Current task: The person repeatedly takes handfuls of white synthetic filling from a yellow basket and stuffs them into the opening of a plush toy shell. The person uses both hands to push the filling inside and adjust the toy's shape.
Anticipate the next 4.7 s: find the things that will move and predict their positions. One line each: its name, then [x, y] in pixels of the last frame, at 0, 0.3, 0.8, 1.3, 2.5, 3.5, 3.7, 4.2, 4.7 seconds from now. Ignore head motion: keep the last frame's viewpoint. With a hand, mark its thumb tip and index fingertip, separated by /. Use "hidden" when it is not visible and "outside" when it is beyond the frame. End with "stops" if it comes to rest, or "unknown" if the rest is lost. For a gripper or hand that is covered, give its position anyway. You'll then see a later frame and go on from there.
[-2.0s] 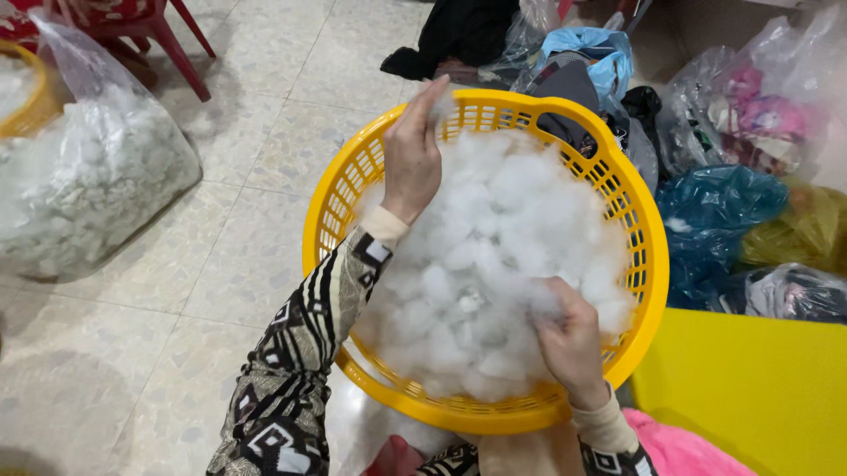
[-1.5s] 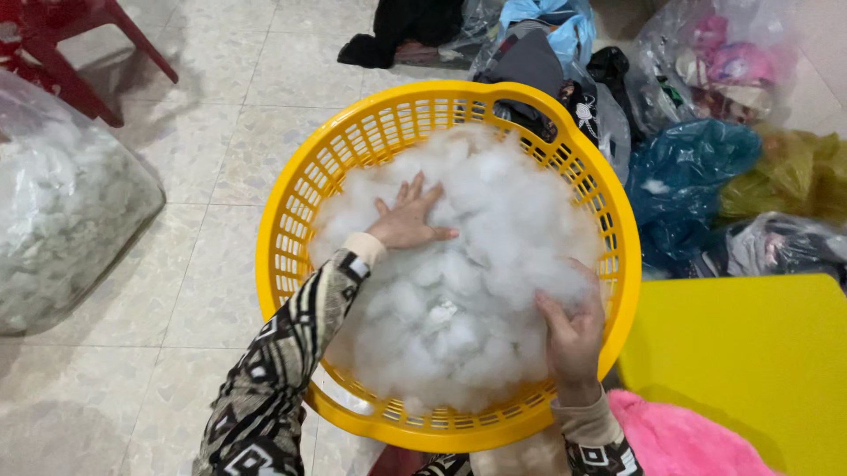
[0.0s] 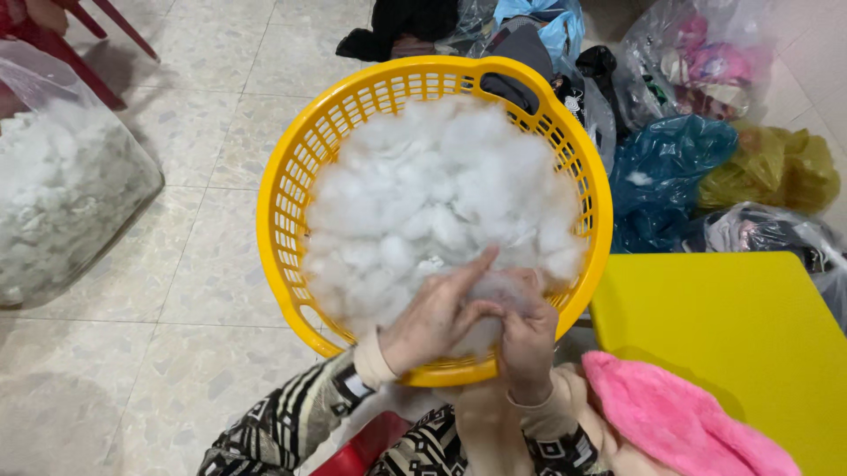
beige and pink plush toy shell: [615, 430] [615, 430] [615, 430] [615, 430] [678, 459] [653, 465] [633, 459] [491, 354] [491, 354]
handful of white filling: [500, 291] [631, 256] hidden hidden hidden hidden hidden hidden hidden
handful of white filling: hidden hidden hidden outside outside outside outside [520, 346] [395, 279]
left hand: [476, 287]/[479, 238] [387, 198]/[403, 172] [445, 209]/[440, 161] [417, 186]/[407, 138] outside/[592, 422] outside/[618, 456] outside/[600, 453] [492, 335]/[497, 314] [372, 253]/[383, 241]
right hand: [508, 292]/[510, 276] [636, 244]/[640, 244] [440, 241]/[457, 207] [559, 275]/[575, 206] outside outside outside [538, 324]/[527, 294] [426, 280]/[414, 263]

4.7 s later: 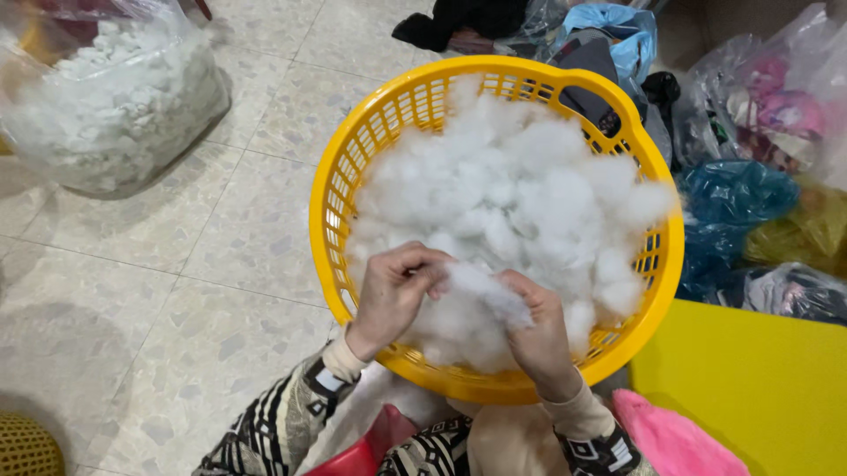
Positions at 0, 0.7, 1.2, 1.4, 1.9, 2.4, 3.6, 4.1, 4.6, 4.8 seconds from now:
beige and pink plush toy shell: [629, 443] [629, 443] [629, 443] [629, 443] [629, 443] [629, 443] outside outside outside outside
handful of white filling: [479, 297] [617, 253] [568, 275] [501, 293] hidden hidden hidden hidden hidden hidden
left hand: [445, 263]/[459, 253] [480, 223]/[470, 198] [437, 191]/[433, 155] [482, 290]/[487, 249] [397, 253]/[397, 236] [459, 236]/[456, 191] outside/[634, 470] outside outside outside
right hand: [494, 300]/[483, 280] [610, 258]/[610, 246] [539, 288]/[546, 254] [500, 301]/[504, 258] [536, 223]/[555, 190] [479, 277]/[490, 245] outside outside outside outside

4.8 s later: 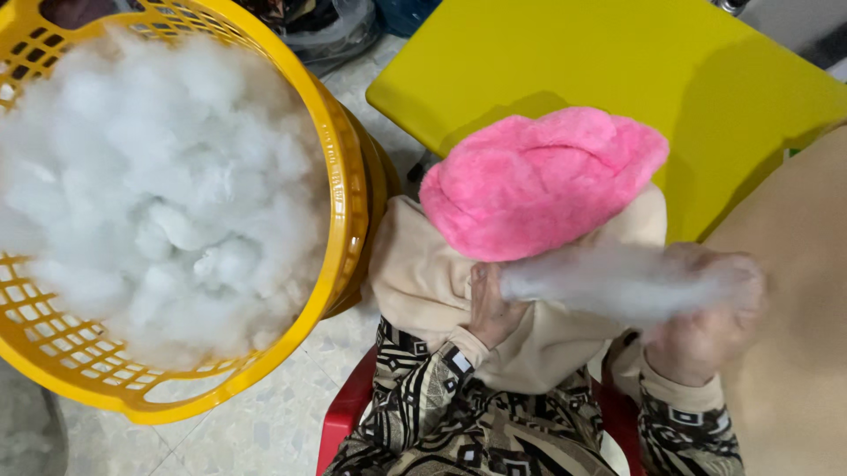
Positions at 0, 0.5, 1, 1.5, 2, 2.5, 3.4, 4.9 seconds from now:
beige and pink plush toy shell: [516, 245] [445, 268] [365, 325] stops
handful of white filling: [622, 283] [557, 183] [215, 324] [248, 311] [267, 234] [276, 208] [209, 282] [153, 267]
left hand: [528, 295]/[505, 254] [492, 351]/[472, 270] [220, 329]/[188, 278] [210, 311]/[199, 297] [153, 224]/[81, 201] [166, 235]/[101, 210] [193, 314]/[174, 293] [159, 290]/[95, 286]
right hand: [689, 292]/[677, 277] [641, 145]/[609, 115] [270, 409]/[223, 345] [244, 332]/[207, 292] [272, 245]/[247, 206] [287, 216]/[278, 166] [220, 173]/[222, 179] [161, 298]/[79, 216]

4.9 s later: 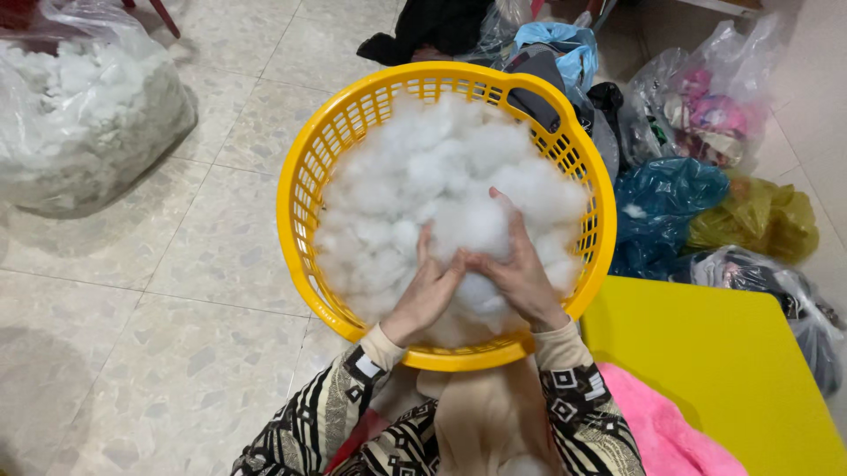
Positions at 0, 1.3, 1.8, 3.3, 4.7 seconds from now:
handful of white filling: [474, 238] [526, 236] [492, 250] [438, 264] [525, 255]
left hand: [455, 247]/[423, 208] [458, 227]/[453, 183] [464, 278]/[479, 226] [416, 232]/[432, 223] [522, 290]/[530, 209]
right hand: [468, 256]/[493, 190] [538, 246]/[569, 224] [498, 280]/[505, 248] [459, 286]/[451, 250] [540, 300]/[587, 240]

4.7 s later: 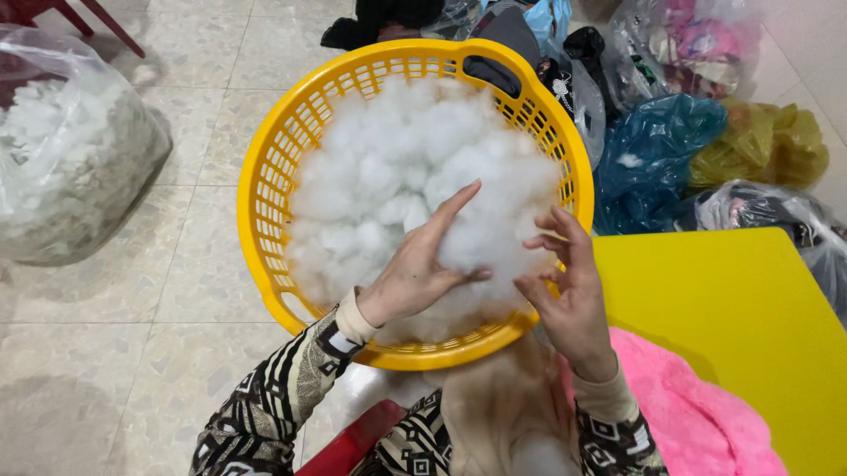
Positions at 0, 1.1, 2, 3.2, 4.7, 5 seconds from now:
handful of white filling: [487, 238] [373, 245] [415, 197] [457, 248] [481, 224] [496, 187]
left hand: [486, 276]/[481, 189] [340, 243]/[343, 221] [281, 173]/[279, 182] [414, 251]/[427, 230] [412, 232]/[424, 219] [370, 250]/[353, 210]
right hand: [511, 282]/[552, 212] [442, 250]/[448, 195] [496, 237]/[509, 205] [485, 248]/[478, 237] [534, 226]/[529, 219] [496, 230]/[519, 191]

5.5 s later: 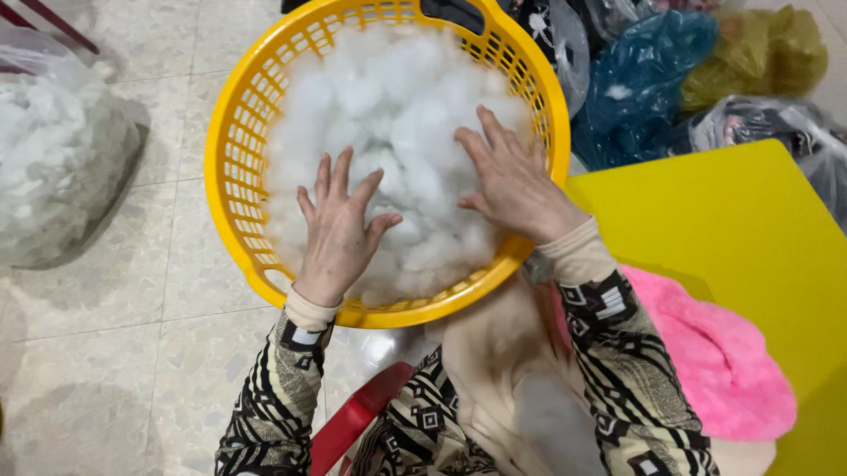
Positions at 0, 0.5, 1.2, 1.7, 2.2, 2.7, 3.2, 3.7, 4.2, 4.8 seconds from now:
beige and pink plush toy shell: [622, 357] [622, 357] [622, 357] [622, 357] [622, 357] [657, 356] [627, 361] [604, 381] [650, 367] [588, 355]
handful of white filling: [549, 416] [549, 416] [549, 416] [549, 416] [549, 416] [598, 428] [569, 386] [531, 334] [572, 359] [709, 384]
left hand: [399, 222]/[379, 172] [483, 136]/[487, 91] [412, 151]/[405, 120] [410, 117]/[399, 96] [467, 143]/[475, 96] [573, 445]/[609, 399] [558, 385]/[575, 372] [518, 309]/[520, 300] [579, 406]/[564, 320] [531, 387]/[543, 369]
right hand: [460, 209]/[457, 136] [557, 179]/[594, 77] [438, 200]/[441, 173] [455, 152]/[456, 106] [708, 353]/[728, 285] [677, 396]/[686, 368] [625, 425]/[650, 418] [594, 468]/[606, 458] [585, 375]/[598, 355] [717, 399]/[744, 383]

